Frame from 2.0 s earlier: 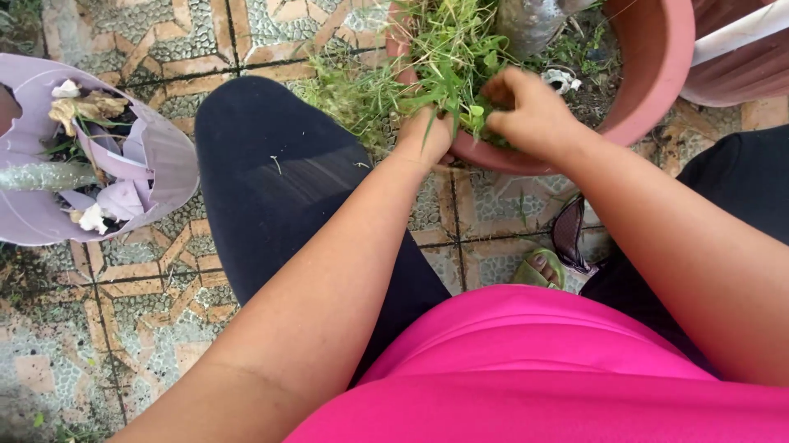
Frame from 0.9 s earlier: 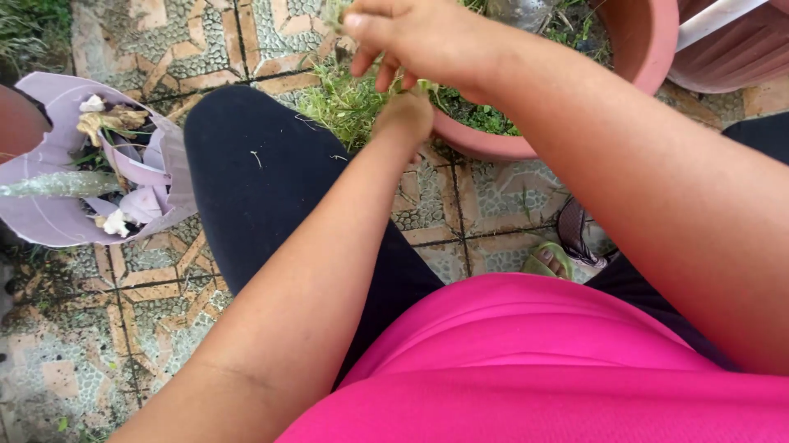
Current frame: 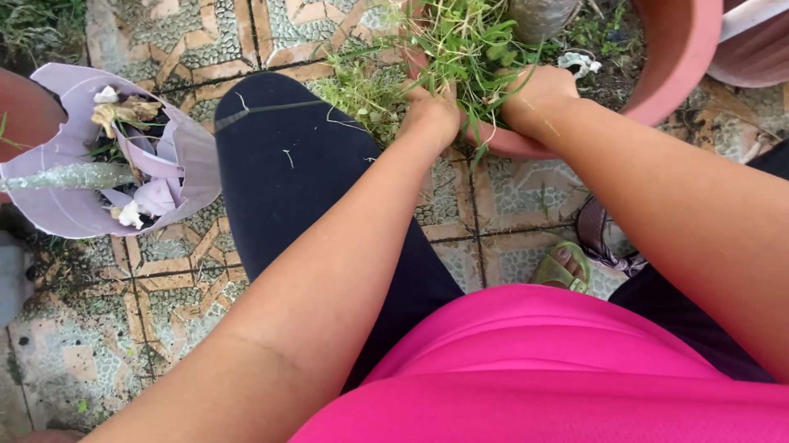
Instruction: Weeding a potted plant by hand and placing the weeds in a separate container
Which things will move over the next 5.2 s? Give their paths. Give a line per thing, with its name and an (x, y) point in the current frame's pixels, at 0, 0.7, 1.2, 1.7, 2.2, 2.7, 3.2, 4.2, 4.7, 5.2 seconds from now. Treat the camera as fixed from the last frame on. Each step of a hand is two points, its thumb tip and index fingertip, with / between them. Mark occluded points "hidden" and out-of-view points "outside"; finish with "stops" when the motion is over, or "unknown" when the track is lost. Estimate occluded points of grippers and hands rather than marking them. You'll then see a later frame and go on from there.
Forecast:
terracotta pot with thick-stemmed plant: (567, 59) (567, 59) (567, 59) (567, 59) (567, 59) (567, 59) (567, 59) (567, 59) (568, 48) (543, 49)
bunch of leafy grass weeds: (454, 59) (394, 46) (397, 35) hidden hidden hidden hidden hidden hidden hidden
tuft of long grass weeds: hidden hidden hidden (452, 22) (452, 22) (412, 30) (411, 39) (371, 129) (408, 132) hidden
left hand: (447, 81)/(409, 95) (387, 68)/(393, 69) (357, 29)/(377, 17) (335, 3)/(325, 8) (431, 72)/(418, 68) (451, 59)/(454, 20) (449, 63)/(448, 57) (383, 126)/(370, 128) (428, 42)/(408, 53) (451, 94)/(420, 96)
right hand: (513, 102)/(508, 90) (463, 32)/(463, 30) (527, 93)/(544, 115) (523, 97)/(536, 117) (528, 101)/(537, 119) (532, 104)/(543, 124) (532, 103)/(544, 124) (530, 105)/(541, 120) (534, 109)/(547, 124) (575, 89)/(587, 99)

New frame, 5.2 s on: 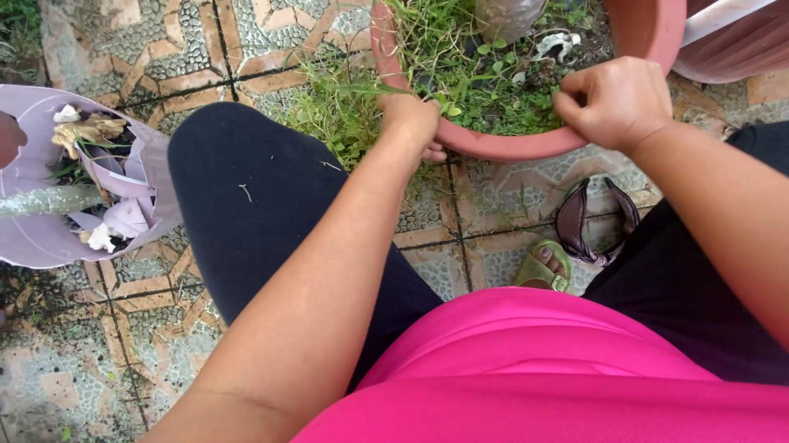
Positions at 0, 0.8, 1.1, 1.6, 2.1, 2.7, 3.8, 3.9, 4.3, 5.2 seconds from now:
terracotta pot with thick-stemmed plant: (528, 59) (512, 78) (507, 51) stops
handful of grass weeds with roots: hidden hidden hidden (436, 72) outside (366, 52) (368, 51) (369, 48) (365, 47) (362, 48)
left hand: (434, 101)/(402, 104) (416, 98)/(367, 95) (414, 85)/(367, 71) (403, 86)/(368, 76) (411, 73)/(379, 70) (395, 65)/(373, 78) (389, 69)/(375, 77) (393, 70)/(374, 77) (390, 66)/(371, 77) (389, 65)/(370, 77)
right hand: (560, 95)/(571, 103) (561, 73)/(562, 64) (470, 129)/(512, 95) (464, 99)/(471, 103) (352, 28)/(375, 33) (467, 125)/(504, 115) (465, 35)/(471, 56) (416, 6)/(414, 25) (506, 76)/(511, 74) (479, 102)/(483, 97)

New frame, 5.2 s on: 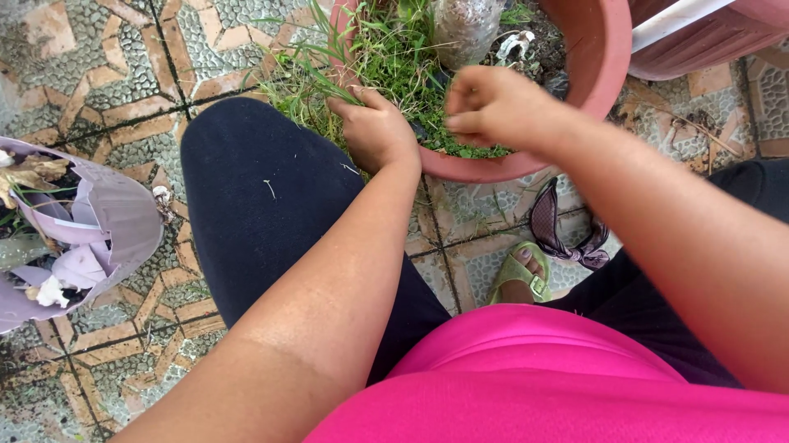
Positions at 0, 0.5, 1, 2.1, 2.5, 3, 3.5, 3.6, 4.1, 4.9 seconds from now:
handful of grass weeds with roots: (328, 71) (323, 75) (329, 79) (346, 79) (343, 63) (320, 55) (229, 42) (213, 31) hidden hidden
left hand: (358, 87)/(339, 99) (358, 90)/(335, 101) (362, 90)/(341, 101) (367, 92)/(345, 96) (348, 70)/(359, 75) (336, 76)/(347, 66) (243, 54)/(255, 42) (227, 38)/(243, 33) (379, 86)/(331, 67) (331, 103)/(343, 107)
right hand: (450, 121)/(453, 114) (479, 101)/(485, 80) (474, 106)/(476, 113) (434, 109)/(430, 98) (453, 180)/(455, 156) (469, 172)/(459, 160) (470, 188)/(468, 171) (471, 189)/(469, 170) (475, 200)/(472, 171) (390, 129)/(376, 51)

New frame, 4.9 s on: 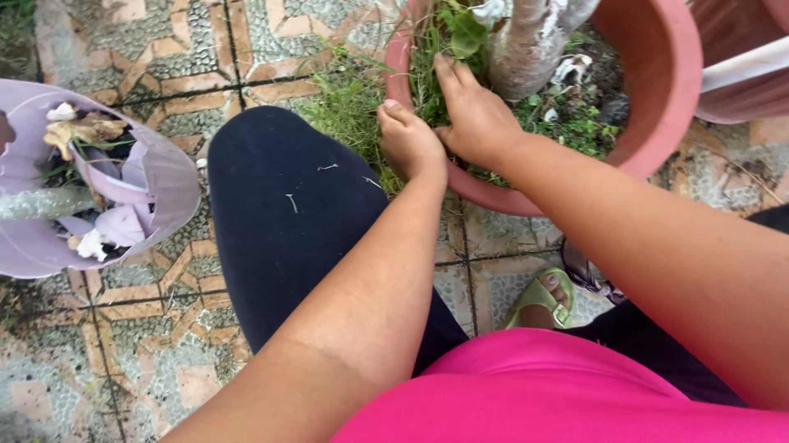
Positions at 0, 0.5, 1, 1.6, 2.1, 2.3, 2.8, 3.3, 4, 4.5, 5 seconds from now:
small clump of green weeds: (432, 68) (430, 72) (426, 81) (424, 67) (341, 74) (318, 76) hidden hidden hidden hidden hidden
left hand: (388, 100)/(396, 105) (392, 103)/(399, 108) (391, 102)/(397, 108) (393, 101)/(405, 106) (386, 113)/(396, 113) (390, 108)/(400, 113) (389, 110)/(403, 117) (389, 109)/(401, 114) (387, 114)/(405, 119) (386, 113)/(402, 120) (399, 92)/(407, 113)
right hand: (442, 134)/(442, 55) (432, 96)/(433, 80) (425, 88)/(437, 95) (427, 76)/(442, 89) (315, 43)/(322, 54) (324, 86)/(318, 63) (450, 146)/(435, 98) (436, 118)/(444, 117) unknown

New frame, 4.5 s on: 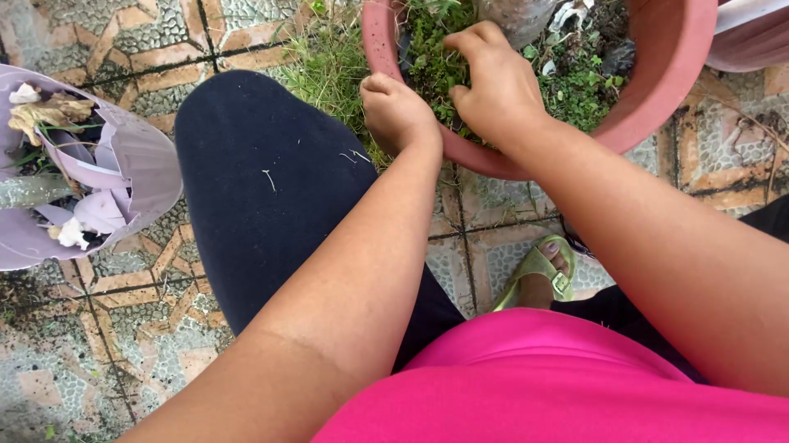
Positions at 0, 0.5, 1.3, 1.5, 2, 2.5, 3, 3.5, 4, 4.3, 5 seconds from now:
left hand: (368, 77)/(387, 85) (380, 52)/(391, 76) (374, 52)/(395, 77) (381, 50)/(395, 79) (389, 42)/(394, 77) stops
right hand: (449, 87)/(442, 50) (451, 79)/(449, 75) (502, 115)/(496, 98) (502, 123)/(535, 105) (475, 98)/(483, 109) (506, 99)/(493, 78) (502, 106)/(492, 90) (536, 69)/(546, 61) (576, 87)/(575, 79) (488, 103)/(493, 101) (608, 86)/(611, 88)

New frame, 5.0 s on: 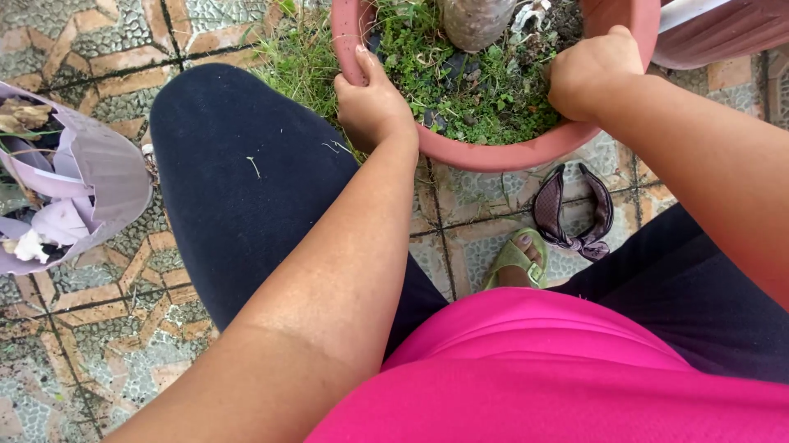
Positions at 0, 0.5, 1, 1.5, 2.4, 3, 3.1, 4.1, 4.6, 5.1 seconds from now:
weed sprig with pale stalk: hidden hidden hidden hidden hidden hidden hidden (127, 2) (239, 38) (239, 38)
left hand: (360, 47)/(369, 83) (350, 49)/(362, 76) (350, 52)/(362, 72) (352, 52)/(364, 75) (433, 9)/outside outside outside outside/(151, 5) outside outside
right hand: (568, 87)/(571, 89) (391, 63)/(397, 56) (416, 63)/(412, 16) (395, 61)/(405, 51) (472, 125)/(470, 95) (461, 130)/(466, 116) (460, 129)/(467, 117) (439, 160)/(454, 125) (454, 168)/(458, 127) (462, 164)/(465, 134)

